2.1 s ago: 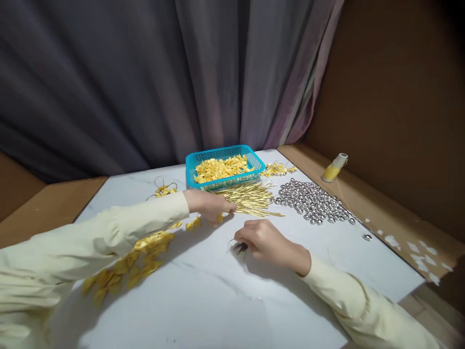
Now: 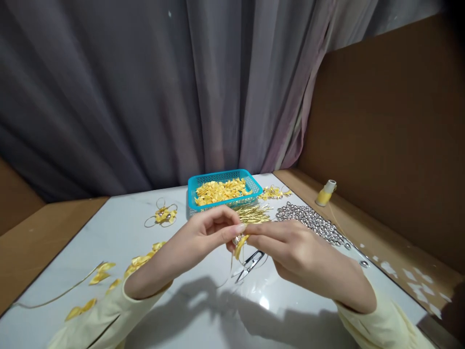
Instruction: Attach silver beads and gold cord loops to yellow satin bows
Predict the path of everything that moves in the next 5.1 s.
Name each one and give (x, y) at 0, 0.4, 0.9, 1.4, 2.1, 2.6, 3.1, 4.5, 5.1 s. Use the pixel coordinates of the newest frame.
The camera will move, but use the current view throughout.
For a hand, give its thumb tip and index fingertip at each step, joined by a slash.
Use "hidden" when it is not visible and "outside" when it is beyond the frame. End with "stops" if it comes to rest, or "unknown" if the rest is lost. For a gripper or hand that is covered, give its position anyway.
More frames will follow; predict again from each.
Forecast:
yellow satin bow: (241, 241) (236, 238) (245, 242) (251, 245) (254, 241) (255, 245) (254, 247) (258, 252) (257, 246)
gold cord loop with silver bead: (236, 245) (236, 250) (246, 253) (252, 256) (256, 254) (256, 257) (255, 258) (258, 259) (253, 252)
left hand: (246, 227)/(243, 233) (236, 232)/(241, 235) (238, 237)/(242, 236) (243, 243)/(251, 240) (251, 249)/(255, 240) (251, 248)/(254, 246) (251, 257)/(254, 247) (254, 254)/(252, 255) (248, 251)/(247, 254)
right hand: (272, 240)/(250, 253) (270, 239)/(246, 248) (270, 237)/(257, 254) (270, 237)/(258, 254) (273, 240)/(258, 254) (274, 244)/(266, 259) (278, 247)/(261, 259) (274, 255)/(278, 262) (270, 246)/(258, 240)

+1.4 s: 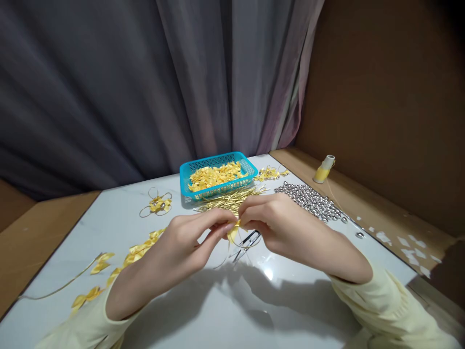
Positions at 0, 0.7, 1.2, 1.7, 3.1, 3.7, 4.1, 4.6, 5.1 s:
yellow satin bow: (233, 232) (237, 227) (236, 232) (235, 233) (239, 239) (240, 232) (237, 240) (230, 240) (227, 242)
left hand: (228, 229)/(237, 225) (237, 235)/(242, 225) (237, 233)/(241, 231) (237, 242)/(242, 232) (241, 239)/(240, 240) (234, 237)/(235, 239) (231, 242)/(230, 246) (226, 239)/(223, 244) (224, 241)/(220, 246)
right hand: (257, 220)/(245, 238) (261, 223)/(245, 238) (262, 227)/(254, 243) (267, 229)/(249, 243) (263, 237)/(267, 245) (259, 229)/(246, 224) (249, 235)/(242, 235) (245, 235)/(239, 237) (243, 234)/(238, 244)

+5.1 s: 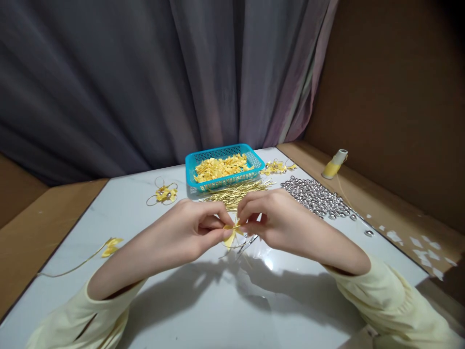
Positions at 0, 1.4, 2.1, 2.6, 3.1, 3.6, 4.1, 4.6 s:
right hand: (249, 225)/(244, 234) (248, 227)/(246, 234) (250, 230)/(245, 233) (245, 238)/(243, 228) (242, 229)/(242, 236) (248, 226)/(239, 240) (251, 226)/(246, 244) (251, 225)/(249, 242)

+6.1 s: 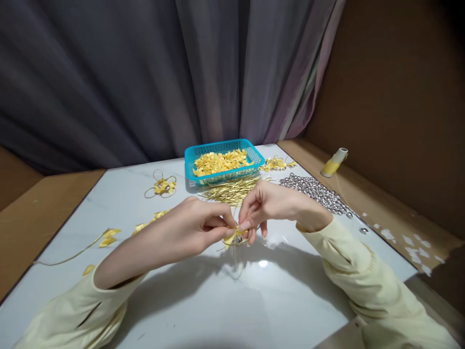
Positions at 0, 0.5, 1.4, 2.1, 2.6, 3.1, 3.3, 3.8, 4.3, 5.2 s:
yellow satin bow: (234, 235) (230, 230) (229, 224) (229, 223) (229, 225) (230, 224) (229, 224) (229, 225) (230, 224) (233, 224)
gold cord loop with silver bead: (236, 244) (235, 238) (234, 230) stops
left hand: (229, 231)/(230, 238) (230, 226)/(227, 226) (227, 221)/(226, 219) (229, 220)/(227, 218) (227, 222)/(226, 220) stops
right hand: (237, 231)/(241, 230) (240, 227)/(240, 225) (245, 217)/(241, 223) (248, 217)/(241, 224) (249, 217)/(240, 230) (248, 216)/(241, 227) (249, 217)/(242, 227) (250, 217)/(241, 228) (250, 217)/(244, 228) (244, 222)/(241, 215)

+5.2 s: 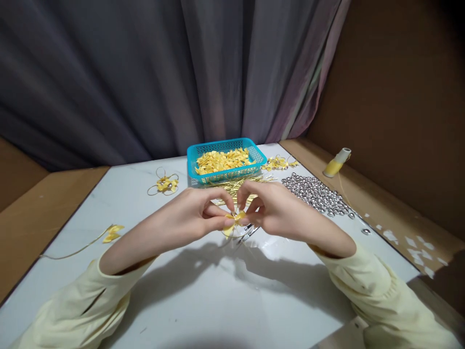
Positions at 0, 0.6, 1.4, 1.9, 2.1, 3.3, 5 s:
left hand: (231, 221)/(230, 216) (231, 224)/(231, 223) (232, 222)/(233, 220) (234, 222)/(235, 218) (235, 222)/(235, 218) (230, 223)/(227, 227) (236, 226)/(234, 231)
right hand: (245, 219)/(242, 212) (248, 223)/(237, 224) (248, 216)/(244, 229) (251, 214)/(244, 226) (252, 215)/(242, 225) (247, 220)/(242, 225) (252, 220)/(247, 230)

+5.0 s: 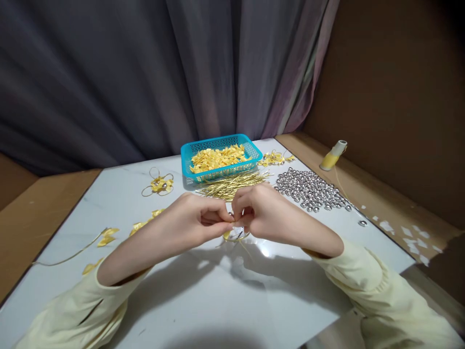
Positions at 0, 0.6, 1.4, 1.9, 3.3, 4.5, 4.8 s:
gold cord loop with silver bead: (234, 228) (232, 229) (233, 235) (232, 236) (233, 244) stops
right hand: (247, 220)/(241, 230) (243, 226)/(235, 214) (238, 226)/(237, 229) (239, 224)/(237, 222) (237, 226)/(231, 212) (236, 228)/(234, 212) (238, 228)/(236, 211)

